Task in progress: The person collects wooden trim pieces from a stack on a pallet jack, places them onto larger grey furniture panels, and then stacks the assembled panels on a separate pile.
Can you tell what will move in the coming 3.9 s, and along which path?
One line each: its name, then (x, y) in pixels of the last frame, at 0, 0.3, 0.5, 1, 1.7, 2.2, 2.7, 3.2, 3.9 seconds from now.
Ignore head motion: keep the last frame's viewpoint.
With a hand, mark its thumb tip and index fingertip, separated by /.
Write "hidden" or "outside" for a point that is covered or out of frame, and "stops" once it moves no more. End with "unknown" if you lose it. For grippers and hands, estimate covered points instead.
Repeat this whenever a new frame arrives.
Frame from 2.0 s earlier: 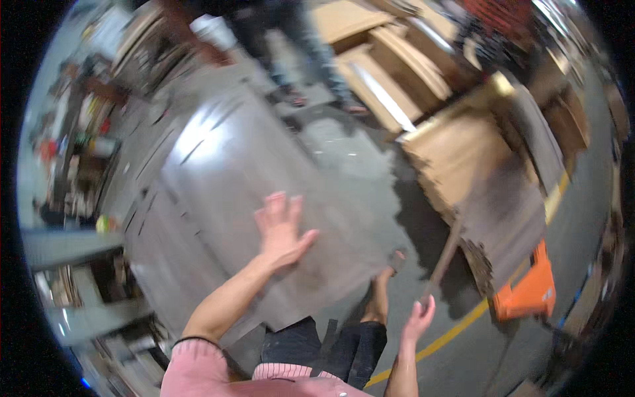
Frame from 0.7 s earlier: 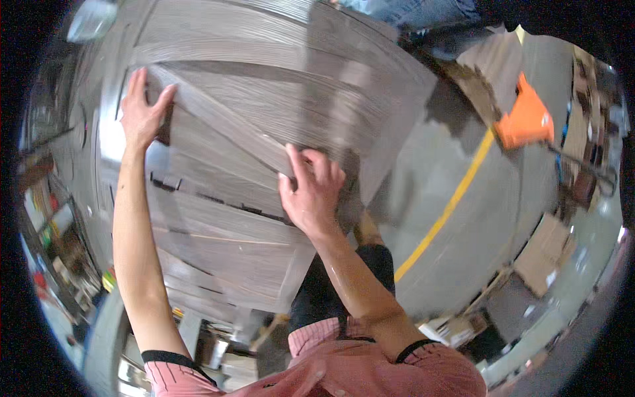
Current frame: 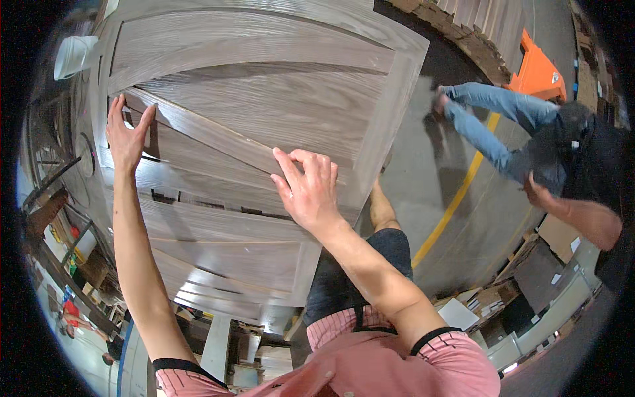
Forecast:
grey wooden trim strip: (218, 136) (205, 132) (213, 126) (211, 117) (206, 137) (216, 136) stops
grey wooden trim strip: (248, 52) (248, 52) (248, 52) (248, 52) (248, 52) (229, 53) (231, 56) (224, 67) (213, 68)
left hand: (148, 109)/(119, 95) (152, 115)/(122, 96) (162, 109)/(127, 89) (162, 103)/(127, 83) (159, 109)/(132, 82) (154, 109)/(129, 80) (173, 85)/(151, 64) (175, 98)/(153, 75) (161, 94)/(135, 71)
right hand: (278, 180)/(278, 151) (278, 180)/(274, 155) (286, 176)/(286, 151) (288, 172)/(292, 148) (316, 113)/(320, 66) (340, 78)/(345, 52) (332, 76)/(340, 41) (327, 73)/(326, 40) (310, 74)/(314, 42)

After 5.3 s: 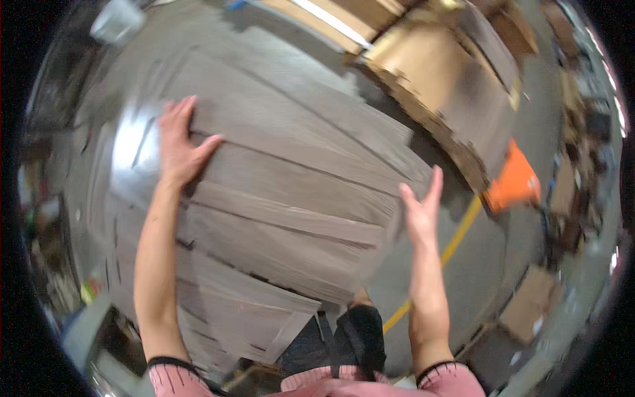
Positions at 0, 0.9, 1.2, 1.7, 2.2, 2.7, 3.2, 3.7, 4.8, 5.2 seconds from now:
grey wooden trim strip: (283, 215) (283, 215) (283, 215) (283, 215) (243, 205) (248, 202) (258, 202) (256, 203) (243, 212) (249, 209)
grey wooden trim strip: (298, 154) (290, 142) (299, 136) stops
left hand: (217, 138)/(196, 100) (209, 101)/(182, 79) (222, 120)/(199, 102) (206, 180)/(186, 158) (202, 146)/(182, 119) (191, 139)/(174, 111) (192, 136)/(175, 109) (192, 139)/(178, 111) (214, 144)/(193, 111) unknown
right hand: (404, 187)/(436, 167) (416, 183)/(443, 161) (411, 185)/(440, 159) (333, 262)/(340, 237) (295, 263)/(304, 237) (294, 254)/(303, 232) (296, 252)/(306, 229) (295, 255)/(304, 233) (333, 301)/(338, 277) (331, 306)/(335, 277)

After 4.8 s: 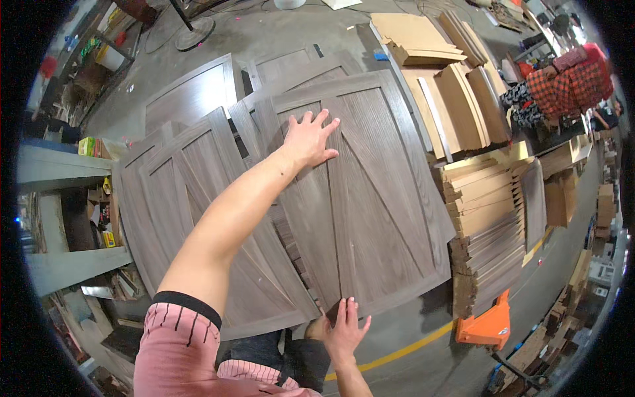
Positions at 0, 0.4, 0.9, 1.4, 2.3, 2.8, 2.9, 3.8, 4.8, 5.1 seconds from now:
grey wooden trim strip: (340, 213) (339, 215) (339, 218) (345, 211) (401, 270) hidden hidden hidden hidden hidden
bundle of grey pointed trim strips: hidden hidden hidden hidden (497, 255) (497, 255) (497, 255) (497, 255) (486, 249) (486, 248)
right hand: (327, 319)/(346, 302) (325, 321)/(345, 300) (326, 324)/(346, 301) (324, 311)/(345, 289) (430, 349)/(423, 345) (464, 320)/(460, 319) (482, 293)/(481, 292) (489, 265)/(494, 259) (464, 274)/(454, 272) (464, 274)/(456, 273)

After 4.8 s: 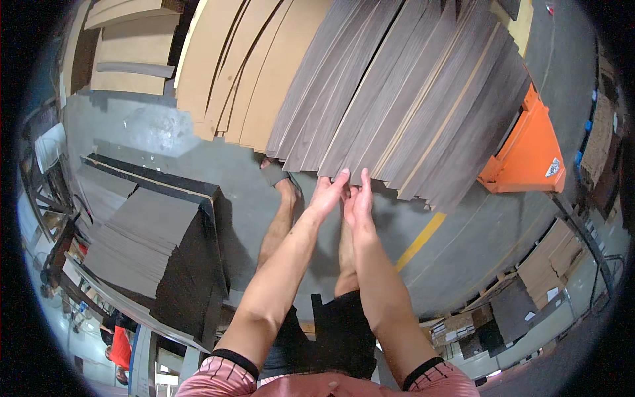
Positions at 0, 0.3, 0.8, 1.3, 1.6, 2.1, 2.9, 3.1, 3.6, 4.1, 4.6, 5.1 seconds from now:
bundle of grey pointed trim strips: (379, 89) (377, 88) (377, 88) (396, 87) (394, 86) (395, 88) (428, 99) (451, 102) outside hidden hidden hidden
left hand: (344, 170)/(335, 169) (345, 168)/(336, 165) (341, 176)/(328, 168) (334, 179)/(329, 176) (330, 181)/(325, 182) (339, 195)/(332, 176) (367, 202)/(342, 193) (373, 238)/(350, 220) (292, 300)/(279, 248) (124, 292)/(152, 232) (65, 176)/(101, 131) (290, 161)/(295, 164)
right hand: (365, 171)/(353, 169) (364, 172)/(359, 167) (358, 177)/(357, 174) (355, 183)/(359, 178) (349, 184)/(349, 173) (356, 189)/(356, 180) (386, 203)/(367, 191) (390, 237)/(382, 217) (341, 291)/(352, 215) (134, 308)/(163, 205) (153, 146)/(191, 105) (344, 146)/(351, 141)

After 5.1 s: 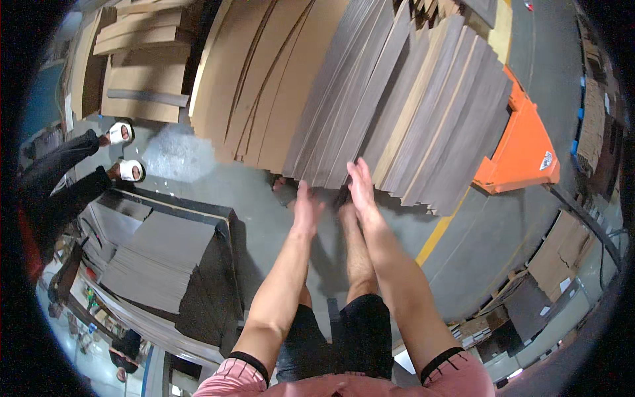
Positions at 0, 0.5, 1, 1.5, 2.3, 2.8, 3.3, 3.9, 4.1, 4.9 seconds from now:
second bundle of grey pointed trim strips: (355, 104) (361, 95) (365, 86) (374, 93) (419, 124) outside hidden hidden hidden hidden
left hand: (304, 180)/(308, 183) (321, 172)/(321, 171) (331, 178)/(326, 181) (342, 193)/(318, 179) (381, 209)/(366, 179) (380, 331)/(357, 302) outside/(165, 381) unknown
right hand: (351, 164)/(356, 159) (343, 160)/(350, 154) (354, 163)/(355, 156) (366, 169)/(366, 159) (388, 211)/(381, 196) (390, 319)/(377, 298) outside/(220, 367) (100, 360)/(105, 330) (69, 318)/(81, 298) unknown

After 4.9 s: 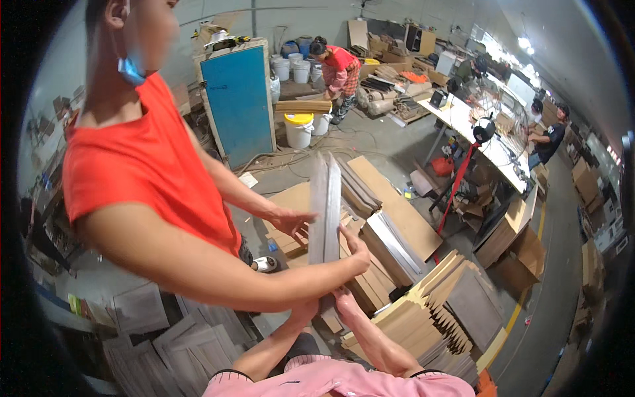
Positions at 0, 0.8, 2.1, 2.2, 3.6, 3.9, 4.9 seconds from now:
second bundle of grey pointed trim strips: (325, 218) (254, 168) hidden hidden hidden hidden hidden
left hand: (306, 288)/(312, 275) (237, 215)/(238, 211) (252, 312)/(251, 313) (250, 293)/(252, 296) (241, 304)/(243, 305) (251, 286)/(253, 291) outside
right hand: (329, 283)/(327, 278) (264, 214)/(265, 215) (309, 145)/(313, 135) (335, 221)/(336, 218) (350, 262)/(350, 263) (340, 254)/(342, 252) (339, 284)/(336, 282)

